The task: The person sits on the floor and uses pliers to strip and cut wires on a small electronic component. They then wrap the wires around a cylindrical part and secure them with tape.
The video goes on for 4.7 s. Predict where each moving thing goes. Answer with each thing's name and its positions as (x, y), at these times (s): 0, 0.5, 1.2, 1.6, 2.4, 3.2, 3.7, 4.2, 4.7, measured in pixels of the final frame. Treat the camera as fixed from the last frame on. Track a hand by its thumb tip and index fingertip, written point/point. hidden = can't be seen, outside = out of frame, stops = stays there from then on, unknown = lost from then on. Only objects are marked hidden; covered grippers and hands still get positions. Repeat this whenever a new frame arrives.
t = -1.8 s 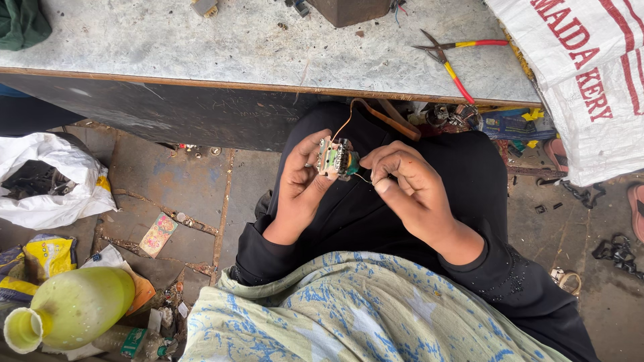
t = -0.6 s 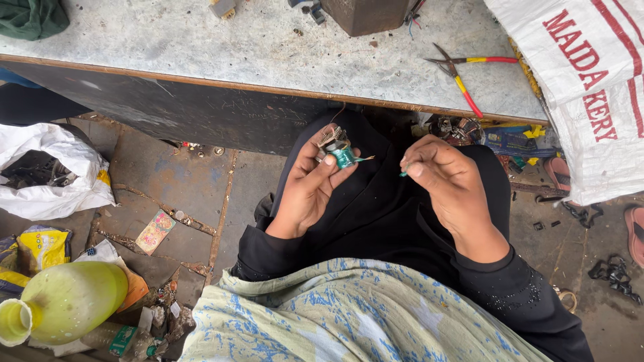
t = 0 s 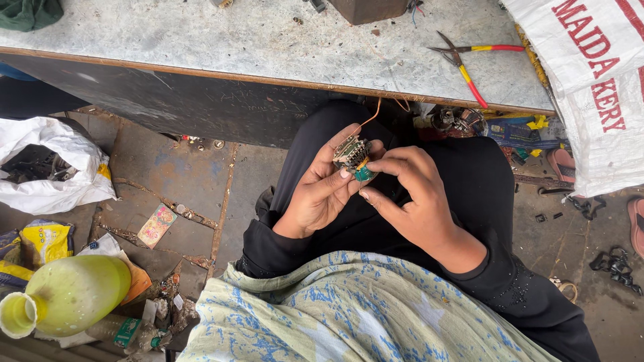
small transformer coil with green tape and copper wire: (356, 160) (366, 166) (363, 168) (358, 167) (356, 179) (350, 181) (343, 177) (335, 185) (335, 187)
left hand: (347, 170)/(355, 127) (359, 186)/(366, 141) (363, 182)/(362, 141) (357, 182)/(358, 136) (339, 175)/(364, 146) (369, 194)/(359, 168) (353, 178)/(347, 160) (304, 162)/(333, 170) (317, 159)/(330, 171)
right hand: (365, 191)/(373, 166) (377, 174)/(386, 165) (384, 170)/(385, 150) (376, 191)/(377, 181) (372, 196)/(381, 170) (366, 194)/(375, 186) (362, 197)/(364, 188) (352, 209)/(357, 194) (351, 206)/(356, 193)

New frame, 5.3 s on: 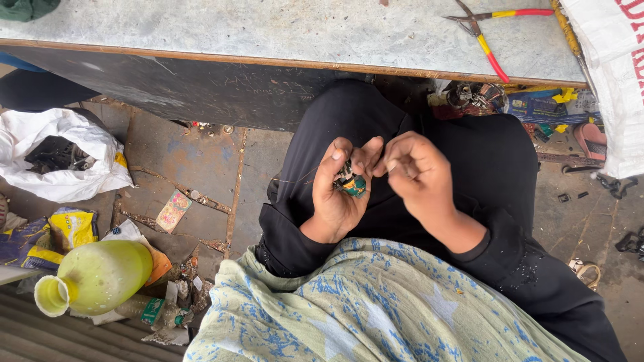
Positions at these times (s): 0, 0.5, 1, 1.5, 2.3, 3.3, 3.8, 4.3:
small transformer coil with green tape and copper wire: (349, 178) (343, 169) (341, 169) (344, 172) (351, 172) (357, 156) (365, 148) (361, 139)
left hand: (337, 150)/(345, 157) (328, 161)/(340, 148) (314, 162)/(334, 150) (330, 157)/(338, 159) (347, 155)/(348, 160) (356, 138)/(353, 125) (366, 140)/(365, 115) (354, 135)/(360, 115)
right hand: (380, 168)/(384, 164) (359, 181)/(362, 172) (360, 187)/(361, 169) (355, 190)/(362, 179) (366, 173)/(372, 167) (376, 154)/(376, 153) (392, 145)/(394, 141) (393, 157)/(395, 137)

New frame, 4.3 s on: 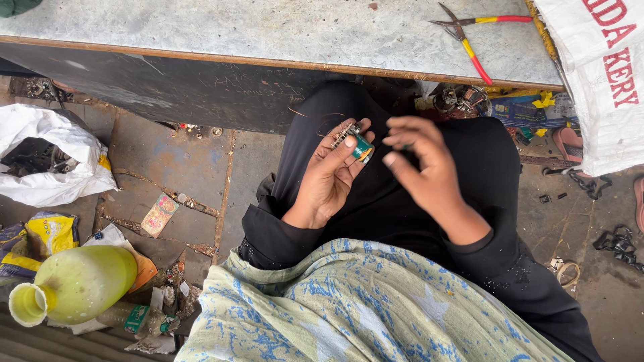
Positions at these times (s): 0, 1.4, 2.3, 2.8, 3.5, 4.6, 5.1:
small transformer coil with green tape and copper wire: (355, 143) (367, 151) (324, 151) (320, 148) (315, 148) (319, 147) (320, 151)
pliers with red and yellow handles: (468, 32) (468, 32) (458, 72) (367, 184) (361, 185) (361, 184) (365, 180)
left hand: (349, 139)/(355, 120) (362, 160)/(373, 128) (299, 138)/(338, 127) (285, 136)/(332, 117) (278, 134)/(325, 119) (284, 137)/(316, 115) (291, 144)/(313, 117)
right hand: (387, 162)/(389, 141) (394, 170)/(398, 155) (469, 106)/(478, 62) (379, 190)/(381, 154) (377, 192)/(380, 161) (366, 206)/(376, 164) (375, 188)/(376, 164)

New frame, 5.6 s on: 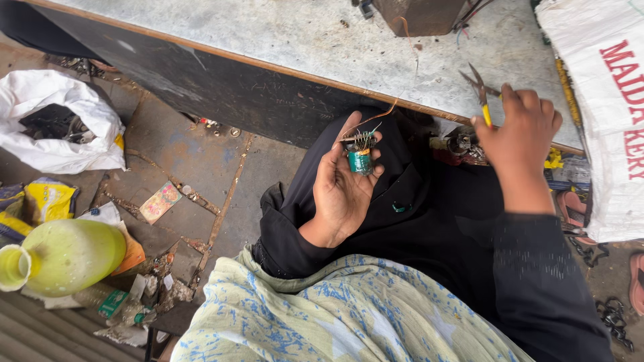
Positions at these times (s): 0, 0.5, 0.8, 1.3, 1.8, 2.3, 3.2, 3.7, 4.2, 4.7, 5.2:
small transformer coil with green tape and copper wire: (360, 153) (376, 151) (385, 160) (349, 136) (377, 166) (377, 162) (410, 78) (409, 55) (407, 64) (404, 76) (405, 71)
pliers with red and yellow handles: (488, 99) (508, 89) stops
long screwdriver with green handle and yellow shaft: (560, 63) (560, 63) (560, 63) (560, 63) (560, 63) (560, 63) (560, 63) (568, 54) (559, 67) (460, 112) (580, 75)
left hand: (336, 143)/(357, 113) (353, 143)/(370, 119) (381, 171)/(383, 127) (351, 147)/(341, 108) (358, 161)/(385, 130) (353, 150)/(393, 136) (415, 89)/(421, 55) (406, 71)/(412, 36) (406, 79)/(408, 47) (405, 92)/(406, 59) (403, 89)/(405, 56)
right hand: (477, 122)/(504, 95) (396, 168)/(399, 151) (396, 170)/(400, 162) (393, 195)/(394, 196) (388, 186)/(393, 174) (385, 200)/(396, 170) (471, 125)/(512, 72) (570, 107)/(587, 94) (555, 145)/(561, 135) (458, 180)/(471, 148) (527, 173)/(557, 140)

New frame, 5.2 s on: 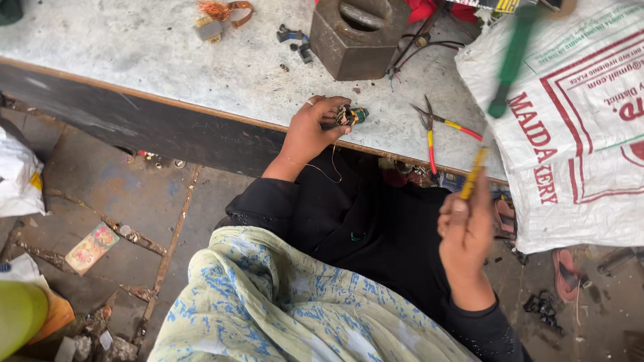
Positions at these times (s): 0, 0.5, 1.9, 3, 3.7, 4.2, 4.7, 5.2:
small transformer coil with green tape and copper wire: (349, 116) (341, 118) (316, 197) (323, 194) (328, 189) (347, 197) (345, 186) (376, 188)
pliers with red and yellow handles: (437, 126) (437, 126) (359, 214) (359, 215) (443, 123) stops
long screwdriver with green handle and yellow shaft: (492, 126) (461, 109) (469, 126) stops
left hand: (349, 132)/(348, 102) (341, 130)/(341, 102) (296, 174)/(318, 149) (297, 172)/(321, 164) (310, 170)/(333, 157) (341, 181)/(359, 171) (353, 184)/(342, 162) (364, 188)/(366, 163)
right hand: (461, 206)/(481, 177) (483, 162)/(480, 134) (358, 258)/(369, 213) (362, 237)/(373, 210) (398, 182)/(395, 162) (384, 194)/(379, 185) (366, 239)/(363, 230) (387, 228)/(386, 223)

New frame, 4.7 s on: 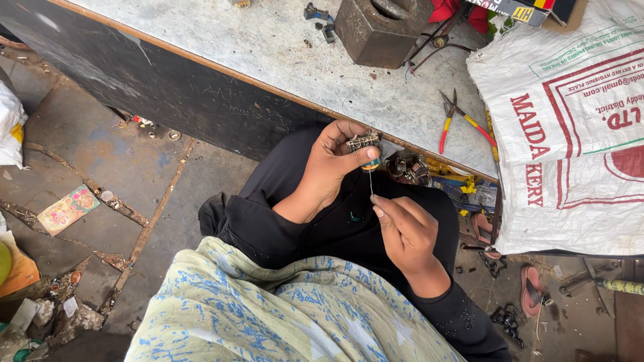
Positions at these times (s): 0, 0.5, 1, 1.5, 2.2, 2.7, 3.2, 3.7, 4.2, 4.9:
small transformer coil with green tape and copper wire: (366, 152) (396, 159) (373, 168) (336, 135) (372, 181) (328, 126) (317, 122) (369, 159) (351, 149) (284, 102)
left hand: (373, 152)/(364, 130) (381, 160)/(385, 138) (373, 175)/(383, 148) (324, 128)/(328, 111) (369, 177)/(379, 157) (315, 122)/(320, 108) (310, 121)/(307, 100) (368, 169)/(372, 145) (342, 148)/(341, 126) (274, 102)/(264, 81)
right hand: (381, 205)/(380, 196) (406, 195)/(405, 190) (485, 188)/(477, 187) (535, 198)/(528, 205) (385, 198)/(385, 183) (465, 199)/(462, 194) (563, 214)/(566, 206) (404, 200)/(424, 159) (428, 207)/(418, 206) (454, 246)/(461, 203)

